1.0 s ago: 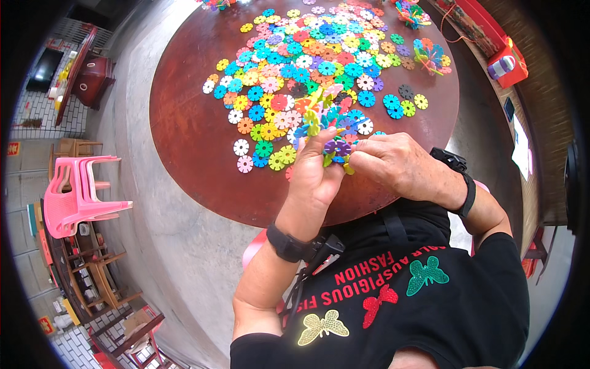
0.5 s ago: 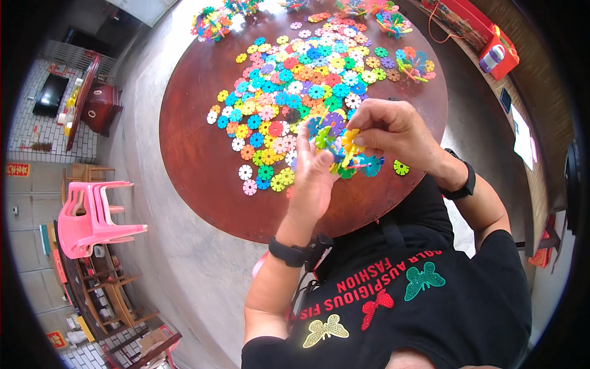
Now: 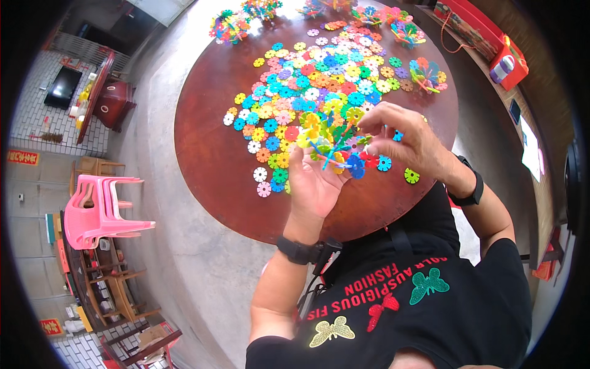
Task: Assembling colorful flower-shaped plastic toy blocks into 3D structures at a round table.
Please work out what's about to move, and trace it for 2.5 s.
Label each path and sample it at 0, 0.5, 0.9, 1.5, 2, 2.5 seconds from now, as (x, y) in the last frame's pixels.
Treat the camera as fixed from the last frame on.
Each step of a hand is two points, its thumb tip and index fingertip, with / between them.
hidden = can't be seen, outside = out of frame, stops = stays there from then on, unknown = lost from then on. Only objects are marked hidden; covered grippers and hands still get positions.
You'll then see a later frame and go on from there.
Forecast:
multicolored flower-block ball structure: (336, 140) (327, 134) (331, 134) (335, 133) (344, 126) (345, 127)
left hand: (294, 142)/(327, 125) (299, 139)/(329, 128) (318, 149)/(320, 140) (315, 143)/(328, 135) (313, 141)/(308, 131) (322, 146)/(320, 139)
right hand: (369, 150)/(365, 128) (368, 159)/(358, 148) (379, 125)/(374, 114) (375, 134)/(369, 118) (378, 124)/(381, 119) (375, 126)/(378, 127)

